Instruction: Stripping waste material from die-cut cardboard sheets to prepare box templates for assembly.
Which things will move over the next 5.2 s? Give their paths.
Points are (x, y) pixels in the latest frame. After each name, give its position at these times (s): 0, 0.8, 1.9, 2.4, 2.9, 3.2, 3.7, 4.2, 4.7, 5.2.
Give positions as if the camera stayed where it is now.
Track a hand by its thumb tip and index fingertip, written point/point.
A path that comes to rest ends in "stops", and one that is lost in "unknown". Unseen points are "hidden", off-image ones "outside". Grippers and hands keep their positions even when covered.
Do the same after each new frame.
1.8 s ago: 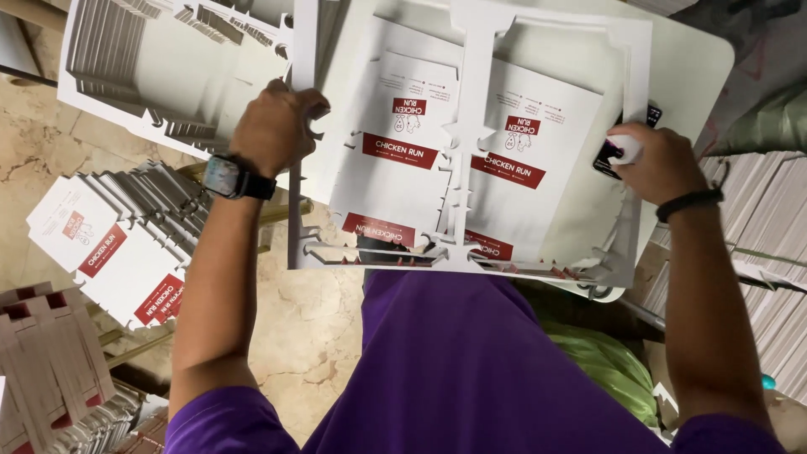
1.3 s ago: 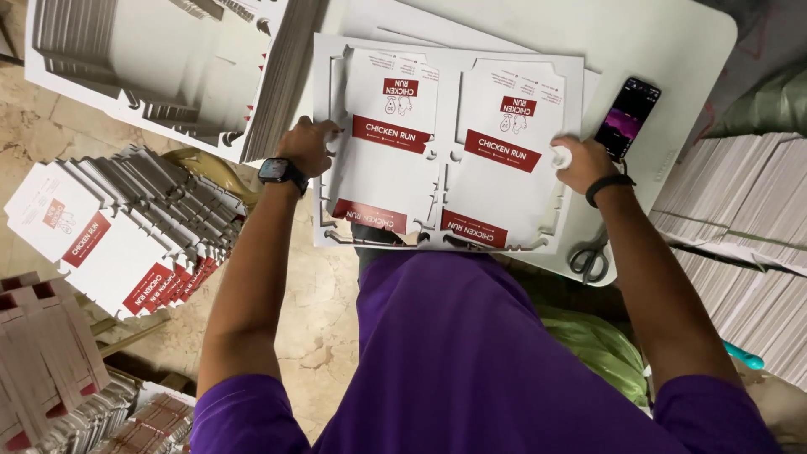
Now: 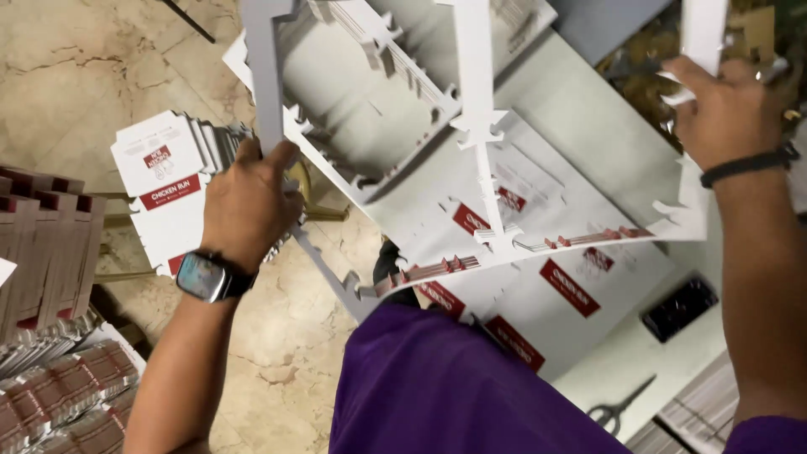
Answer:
white cardboard waste frame: (477, 120) (393, 49) (411, 63) (417, 66) (395, 39) (394, 55) stops
left hand: (277, 188)/(292, 154) (245, 71)/(235, 44) (311, 138)/(296, 110) (321, 132)/(299, 111) (279, 127)/(292, 118) (283, 136)/(292, 132) (318, 140)/(293, 140) (401, 186)/(395, 170) (386, 177)/(388, 166) (381, 179)/(387, 169)
right hand: (702, 104)/(666, 65) outside outside outside outside (535, 133)/(557, 111) (531, 306)/(549, 289) (547, 339)/(563, 324) (538, 355)/(550, 343) (535, 354)/(547, 343)

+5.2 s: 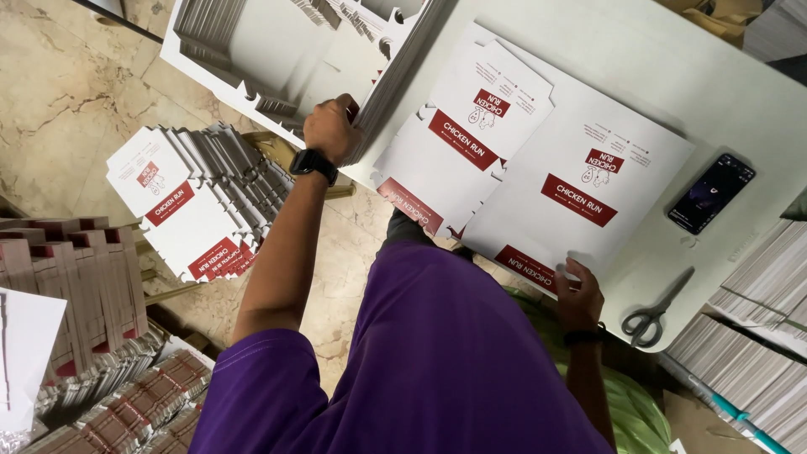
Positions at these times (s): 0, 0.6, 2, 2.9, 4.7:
bunch of stripped Chicken Run box blanks: (459, 145) (459, 145) (459, 143) outside (159, 214)
left hand: (352, 132)/(355, 120) (355, 131)/(357, 121) (411, 190)/(410, 207) outside (341, 248)/(349, 256)
right hand: (556, 274)/(567, 260) (556, 275)/(565, 262) (577, 302)/(584, 292) (530, 265)/(533, 254) (498, 243)/(501, 243)

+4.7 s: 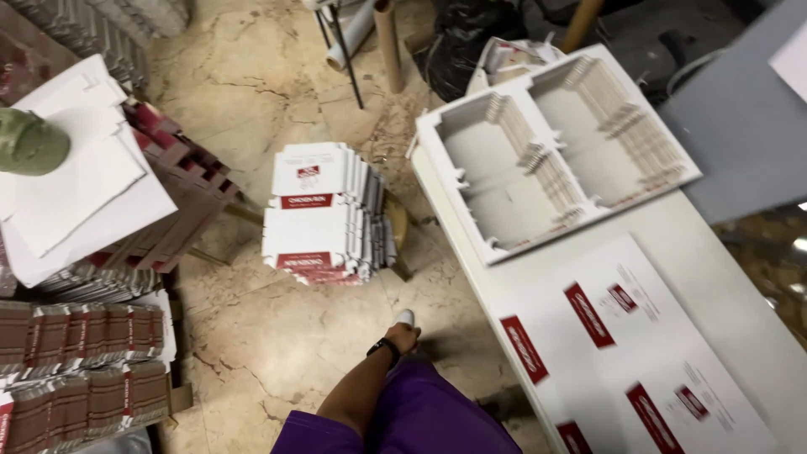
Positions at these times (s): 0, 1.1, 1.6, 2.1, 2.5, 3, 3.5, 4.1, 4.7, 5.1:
bunch of die-cut Chicken Run sheets: (620, 366) (632, 369) (632, 370) (640, 375) (638, 376) (639, 375) (649, 380) (741, 415) (689, 434) (653, 391)
left hand: (420, 330)/(418, 341) (555, 413)/(536, 412) (584, 435)/(563, 440) (568, 434)/(558, 436) (563, 432)/(551, 434) (576, 436)/(563, 439) (606, 451)/(593, 447) (576, 343)/(571, 345) (659, 306)/(666, 285) (606, 286)/(613, 249)
right hand: (555, 422)/(553, 423) outside outside outside outside outside outside outside outside outside

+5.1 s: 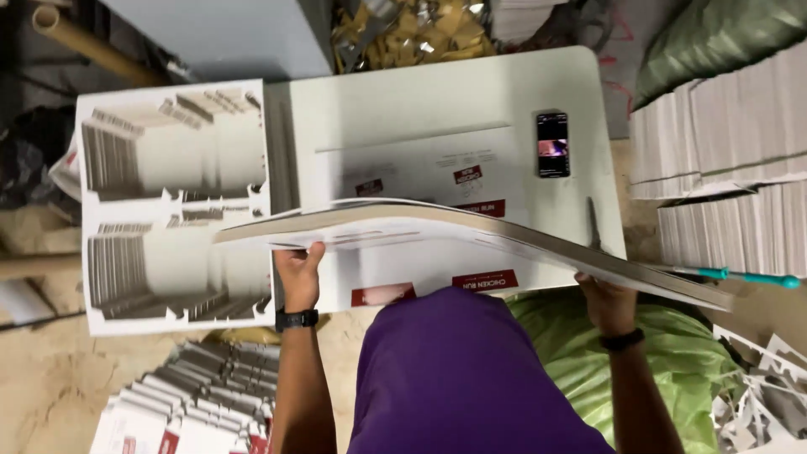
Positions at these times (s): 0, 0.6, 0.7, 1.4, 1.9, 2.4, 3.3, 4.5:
bunch of die-cut Chicken Run sheets: (435, 224) (446, 216) (444, 196) (407, 216) (408, 214) (407, 222) (407, 215) (410, 213)
left hand: (325, 239)/(295, 214) (336, 247)/(317, 243) (329, 237)/(311, 240) (445, 294)/(444, 307) (457, 290)/(451, 297) (449, 292)/(445, 298) (454, 303)/(457, 312) (458, 301)/(465, 317)
right hand: (576, 272)/(585, 254) (565, 236)/(572, 238) (559, 221)/(563, 223) (486, 224)/(491, 232) (472, 271)/(470, 231) (460, 296)/(447, 235) (464, 296)/(448, 234) (552, 190)/(570, 148)

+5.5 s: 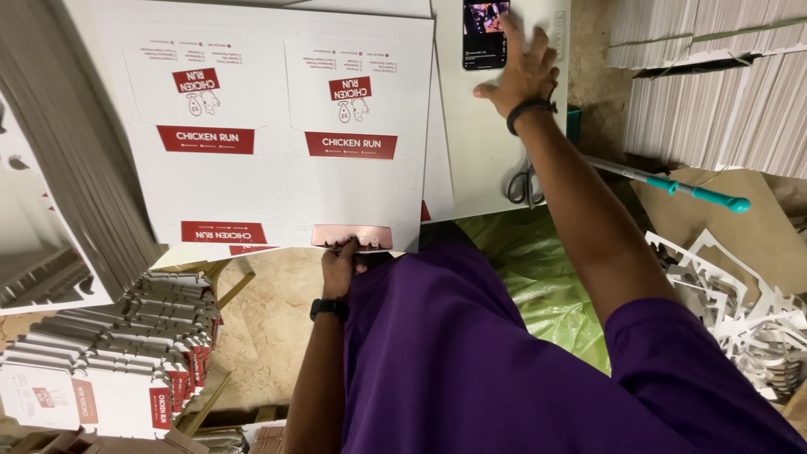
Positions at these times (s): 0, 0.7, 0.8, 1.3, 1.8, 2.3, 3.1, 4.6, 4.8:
left hand: (357, 244)/(364, 256) (384, 246)/(381, 227) (387, 244)/(403, 194) (381, 239)/(408, 171) (380, 234)/(409, 171) (373, 213)/(406, 167) (393, 240)/(409, 168) (395, 117)/(338, 67) (394, 116)/(339, 64)
right hand: (476, 91)/(504, 21) (413, 230)/(402, 245) (414, 232)/(401, 246) (413, 235)/(393, 249) (412, 235)/(394, 254) (396, 225)/(394, 248) (418, 153)/(440, 135) (385, 76)/(405, 94) (380, 81)/(404, 87)

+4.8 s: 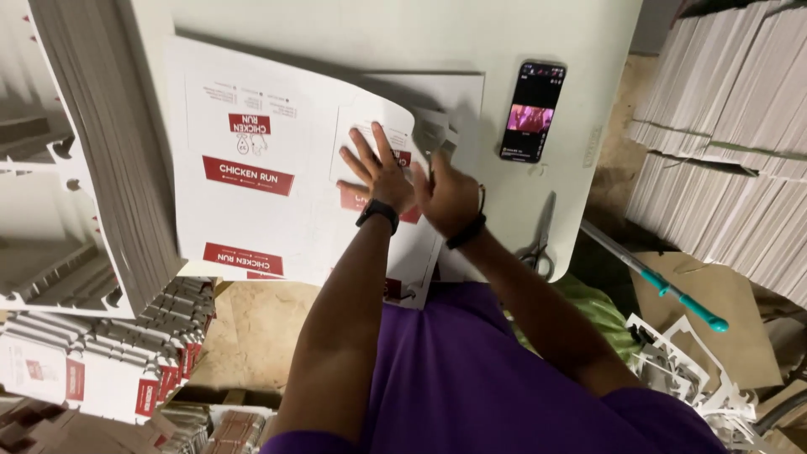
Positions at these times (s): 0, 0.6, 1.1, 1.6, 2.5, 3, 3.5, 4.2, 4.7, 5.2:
bunch of die-cut Chicken Run sheets: (314, 183) (315, 180) (317, 180) (314, 183) (311, 183) (306, 186) (310, 181) (299, 178) (298, 178) (287, 187)
left hand: (418, 176)/(376, 122) (430, 186)/(380, 121) (435, 217)/(400, 132) (436, 211)/(400, 128) (426, 211)/(390, 127) (368, 128)/(355, 65) (363, 119)/(360, 48) (345, 112)/(341, 89) (332, 116)/(325, 105) (302, 137)/(304, 144)
right hand: (414, 160)/(435, 166) (442, 157)/(440, 157) (459, 158)/(446, 185) (459, 158)/(444, 175) (489, 176)/(534, 120) (486, 176)/(530, 112) (454, 188)/(479, 174) (327, 163)/(340, 180) (324, 164)/(335, 190) (319, 184)/(340, 207)

